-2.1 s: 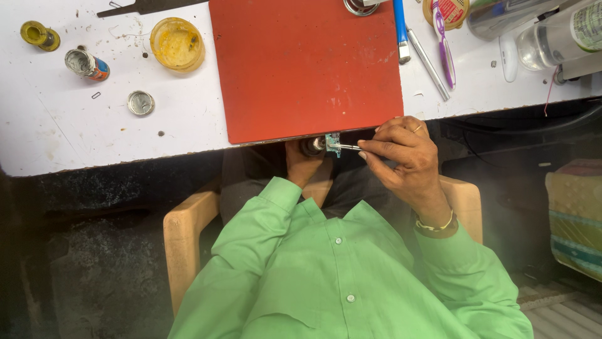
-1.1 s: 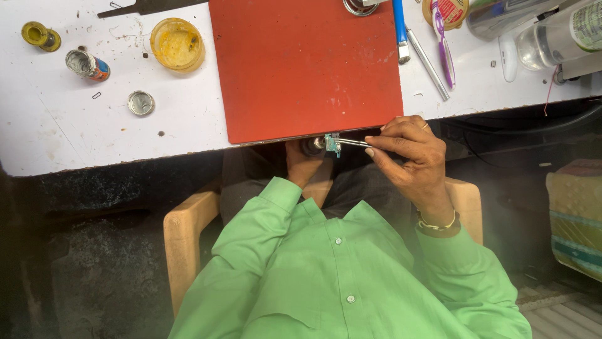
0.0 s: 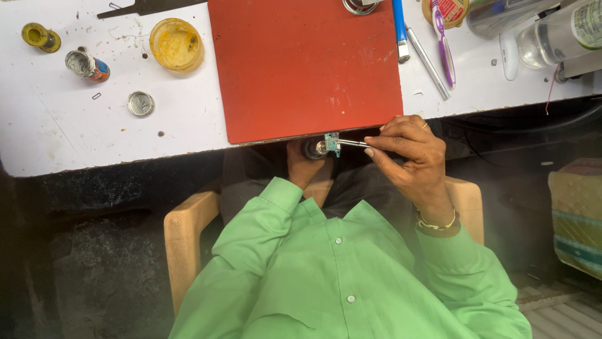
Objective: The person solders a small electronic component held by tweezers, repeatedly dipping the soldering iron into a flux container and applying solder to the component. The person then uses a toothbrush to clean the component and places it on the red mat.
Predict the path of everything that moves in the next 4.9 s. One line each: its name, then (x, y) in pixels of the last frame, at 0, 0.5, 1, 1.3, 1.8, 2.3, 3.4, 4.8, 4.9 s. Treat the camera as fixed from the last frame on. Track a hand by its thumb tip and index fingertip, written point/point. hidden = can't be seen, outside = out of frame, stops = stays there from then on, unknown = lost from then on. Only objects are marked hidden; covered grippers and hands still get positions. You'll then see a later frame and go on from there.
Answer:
left hand: (327, 148)/(318, 134) (327, 144)/(319, 128) (330, 142)/(309, 123) (330, 143)/(311, 123) (327, 149)/(320, 136) stops

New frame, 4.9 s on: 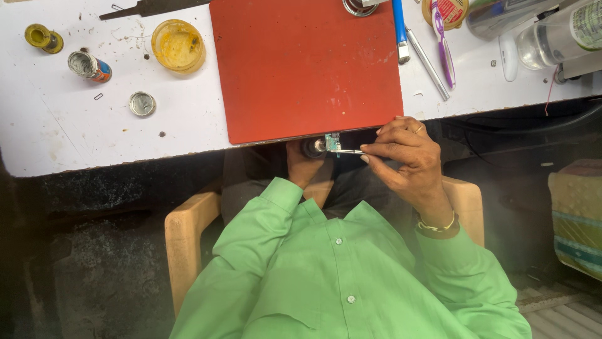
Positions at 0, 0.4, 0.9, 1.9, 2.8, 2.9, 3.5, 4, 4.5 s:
curved metal tweezers: (358, 152) (358, 152) (358, 152) (403, 156) (357, 143) (357, 143) (356, 143) (356, 143) (361, 139)
black hot air soldering gun: (314, 147) (314, 147) (314, 147) (248, 192) (225, 219) (228, 218) stops
left hand: (327, 143)/(320, 132) (327, 143)/(320, 131) (327, 144)/(319, 131) (280, 171)/(273, 176) (256, 197)/(251, 203) (258, 195)/(253, 201) stops
right hand: (364, 157)/(365, 148) (364, 157)/(365, 147) (364, 157)/(365, 146) (406, 168)/(412, 155) (362, 146)/(365, 138) (361, 147)/(364, 139) (359, 146)/(363, 139) (358, 147)/(362, 140) (366, 144)/(371, 136)

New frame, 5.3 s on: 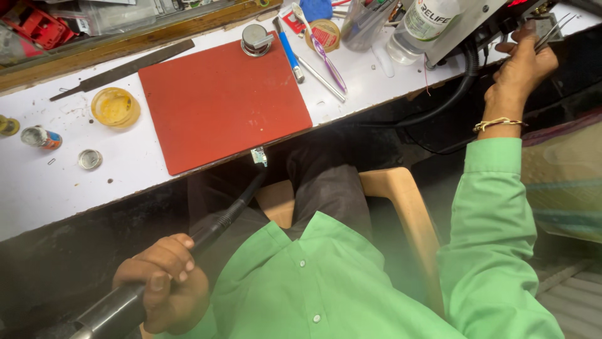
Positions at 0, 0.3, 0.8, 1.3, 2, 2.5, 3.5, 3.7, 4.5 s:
curved metal tweezers: (547, 37) (545, 46) (326, 196) hidden hidden hidden hidden hidden (331, 174)
black hot air soldering gun: (127, 306) (111, 308) (120, 121) outside outside outside outside outside hidden
left hand: (158, 280)/(159, 279) (151, 294)/(161, 298) (195, 147)/(204, 147) (252, 84)/(278, 46) (198, 170)/(215, 176) (222, 209)/(231, 214) (216, 211)/(223, 217) (212, 206)/(217, 211) (237, 198)/(223, 181)
right hand: (530, 13)/(516, 32) (519, 23)/(526, 27) (278, 212)/(283, 149) outside outside (586, 1)/(569, 25) (581, 25)/(564, 32) outside/(601, 25) (322, 181)/(323, 177)

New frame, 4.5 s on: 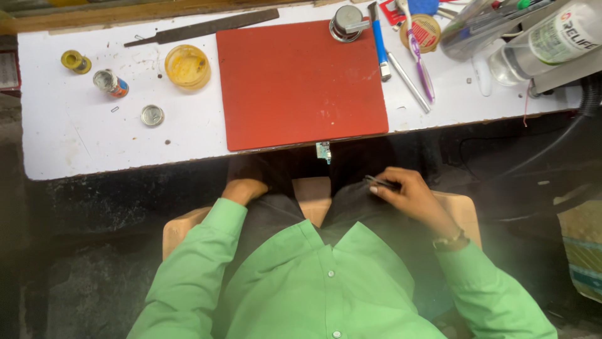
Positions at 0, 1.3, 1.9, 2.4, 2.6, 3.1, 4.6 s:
curved metal tweezers: (384, 184) (363, 170) (360, 170) (360, 169) (359, 169) (358, 169) (350, 149)
left hand: (275, 184)/(264, 163) (275, 185)/(267, 179) (279, 181)/(271, 167) (277, 183)/(269, 173) stops
right hand: (373, 189)/(375, 184) (367, 172)/(366, 166) (364, 170)/(365, 167) (362, 169)/(364, 165) (362, 169)/(364, 163) (362, 169)/(363, 163) (355, 151)/(354, 146)

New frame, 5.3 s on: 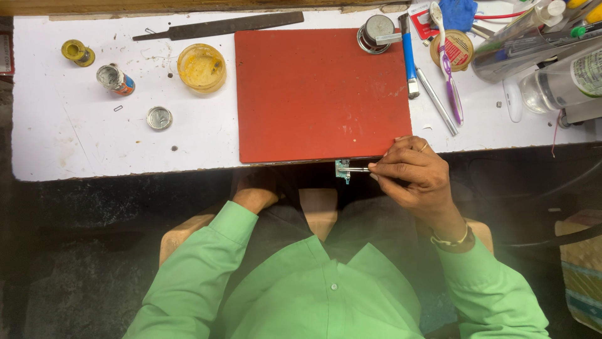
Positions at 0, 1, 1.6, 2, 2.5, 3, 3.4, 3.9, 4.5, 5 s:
curved metal tweezers: (365, 169) (364, 169) (364, 169) (363, 169) (363, 168) (387, 153) (392, 149) (377, 211) (367, 192) (370, 190)
right hand: (372, 171)/(373, 167) (371, 171)/(372, 167) (372, 171)/(372, 166) (371, 170)/(371, 166) (371, 172)/(371, 166) (389, 161)/(392, 148) (394, 157)/(396, 143) (389, 214)/(381, 206) (370, 196)/(366, 189) (372, 191)/(367, 184)

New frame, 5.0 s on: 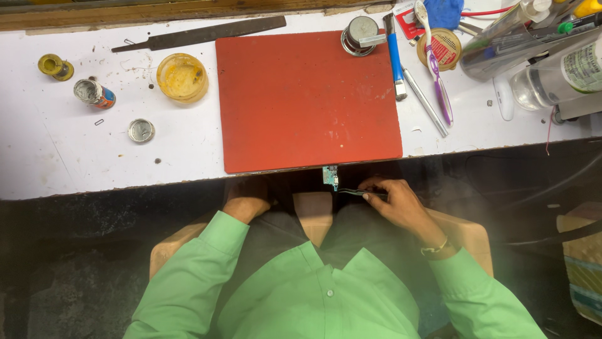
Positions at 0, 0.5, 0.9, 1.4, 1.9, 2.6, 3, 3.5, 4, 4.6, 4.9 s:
curved metal tweezers: (363, 193) (365, 191) (372, 188) (361, 186) (361, 184) (359, 182) (358, 185) (366, 195) (354, 129) (378, 157) (377, 155)
small green circuit board: (330, 176) (330, 176) (330, 176) (329, 176) (329, 175) (330, 175) (330, 176) (335, 189) (322, 121) stops
left hand: (276, 203)/(266, 191) (277, 203)/(268, 188) (278, 202)/(267, 185) (278, 202)/(268, 186) (278, 202)/(269, 187) (279, 201)/(269, 186) (298, 200)/(285, 198) (296, 185)/(281, 194) (288, 167)/(273, 148) stops
right hand: (365, 195)/(360, 187) (371, 196)/(366, 185) (382, 194)/(376, 182) (371, 190)/(365, 180) (371, 188)/(365, 180) (369, 183)/(373, 178) (368, 185)/(388, 184) (378, 196)/(406, 193) (360, 129)/(389, 127) (380, 160)/(378, 150) (379, 158)/(379, 148)

